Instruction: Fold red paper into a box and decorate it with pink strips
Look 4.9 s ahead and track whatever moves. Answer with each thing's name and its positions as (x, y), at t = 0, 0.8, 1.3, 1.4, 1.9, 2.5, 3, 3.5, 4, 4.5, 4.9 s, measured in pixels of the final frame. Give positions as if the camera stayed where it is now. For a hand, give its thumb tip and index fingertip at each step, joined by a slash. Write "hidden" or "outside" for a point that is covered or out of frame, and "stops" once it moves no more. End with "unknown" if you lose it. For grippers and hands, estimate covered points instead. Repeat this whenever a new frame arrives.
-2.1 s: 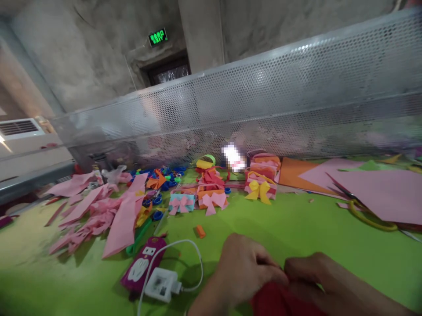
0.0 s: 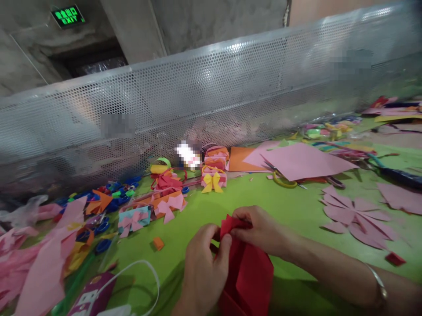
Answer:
red folded paper: (245, 270) (241, 253) (235, 260) (233, 262) (232, 263) (235, 262) (236, 259) (236, 260) (230, 257) (226, 254) (229, 256)
left hand: (226, 234)/(227, 240) (219, 229)/(220, 240) (213, 230)/(219, 223) (213, 230)/(219, 225) (215, 232)/(222, 226) (214, 230)/(221, 231) (200, 216)/(210, 222) (221, 240)/(226, 241) (218, 240)/(226, 237) (217, 239)/(222, 233) (219, 241)/(222, 240)
right hand: (234, 234)/(235, 236) (232, 226)/(228, 229) (228, 232)/(231, 246) (229, 233)/(236, 246) (230, 234)/(233, 244) (232, 234)/(230, 243) (234, 239)/(218, 241) (244, 236)/(222, 240) (233, 235)/(231, 249) (230, 236)/(230, 251) (242, 243)/(225, 249)

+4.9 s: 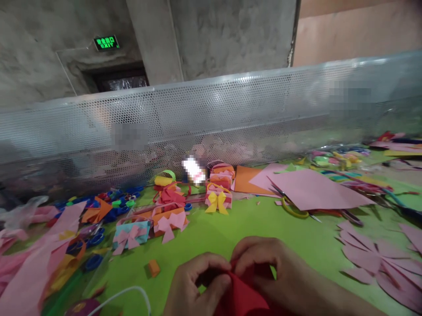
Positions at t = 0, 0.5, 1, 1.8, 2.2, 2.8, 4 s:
red folded paper: (240, 298) (248, 292) (254, 295) (257, 299) (263, 304) (252, 300) (256, 298)
left hand: (229, 275)/(232, 274) (227, 272)/(221, 256) (235, 275)/(230, 260) (235, 274)/(238, 271) (235, 275)/(239, 274) (237, 275)/(231, 269) (237, 277)/(238, 284)
right hand: (255, 282)/(236, 287) (254, 279)/(236, 259) (250, 274)/(237, 269) (258, 262)/(246, 268) (273, 272)/(250, 279) (259, 272)/(245, 283) (253, 269)/(242, 272)

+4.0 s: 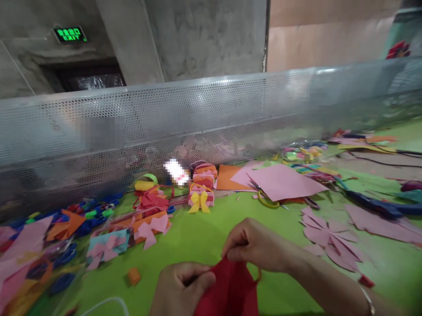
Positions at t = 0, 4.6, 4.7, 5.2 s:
red folded paper: (231, 289) (214, 307) (214, 304) (212, 308)
blue hot glue gun: (374, 207) hidden (262, 253) (248, 250)
left hand: (214, 273)/(216, 280) (213, 291)/(225, 291) (211, 287)/(223, 285) outside/(212, 266)

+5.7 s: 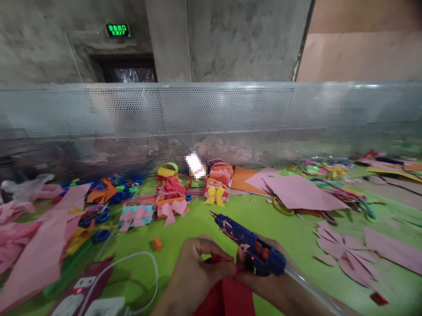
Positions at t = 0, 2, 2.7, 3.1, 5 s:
red folded paper: (228, 291) (231, 260) (231, 252) (236, 259) (233, 247)
blue hot glue gun: (251, 243) hidden (279, 225) (266, 216) (405, 230)
left hand: (235, 266)/(231, 264) (207, 250)/(216, 247) (209, 248)/(218, 249) (219, 248)/(219, 241) (222, 229)/(221, 233)

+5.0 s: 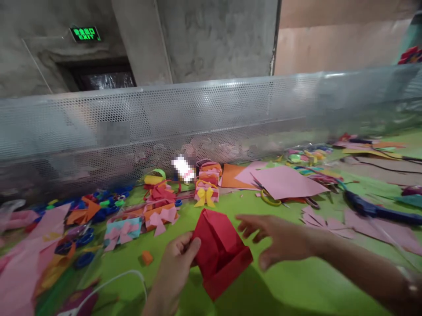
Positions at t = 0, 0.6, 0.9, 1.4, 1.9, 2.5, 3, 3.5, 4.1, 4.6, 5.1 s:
red folded paper: (220, 251) (209, 248) (217, 240) (215, 239) (214, 241) (213, 235) (208, 233) (212, 235) (218, 250) (222, 252) (212, 243)
left hand: (207, 235)/(209, 238) (215, 255)/(212, 243) (218, 248)/(215, 240) (213, 244)/(212, 241) (208, 241)/(205, 248) (196, 240)/(200, 232) (191, 238)/(202, 233) (212, 246)/(204, 233) (217, 256)/(214, 249) (216, 246)/(217, 249) (210, 251)/(204, 232)
right hand: (260, 256)/(241, 225) (217, 251)/(217, 246) (220, 245)/(217, 239) (220, 245)/(217, 239) (225, 243)/(219, 239) (226, 235)/(219, 231) (221, 240)/(217, 237) (219, 250)/(218, 242) (220, 254)/(219, 246) (220, 251)/(228, 250) (221, 250)/(214, 235)

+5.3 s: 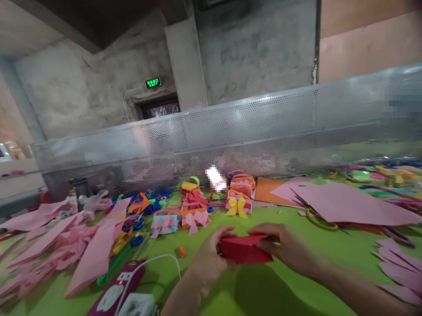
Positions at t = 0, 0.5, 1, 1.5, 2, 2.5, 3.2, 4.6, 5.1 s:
red folded paper: (245, 248) (250, 254) (253, 255) (255, 266) (252, 259) (257, 263) (260, 276) (250, 244) (242, 262)
left hand: (241, 264)/(235, 230) (240, 237)/(244, 242) (240, 245)/(243, 241) (229, 253)/(240, 243) (242, 251)/(239, 240) (251, 255)/(248, 246) (247, 257)/(248, 261) (247, 248)/(241, 240) (213, 239)/(217, 222)
right hand: (253, 243)/(248, 239) (252, 244)/(253, 247) (256, 243)/(252, 245) (269, 250)/(254, 247) (264, 238)/(253, 236) (256, 245)/(267, 254) (265, 259)/(276, 270) (260, 227)/(265, 235) (255, 232)/(248, 227)

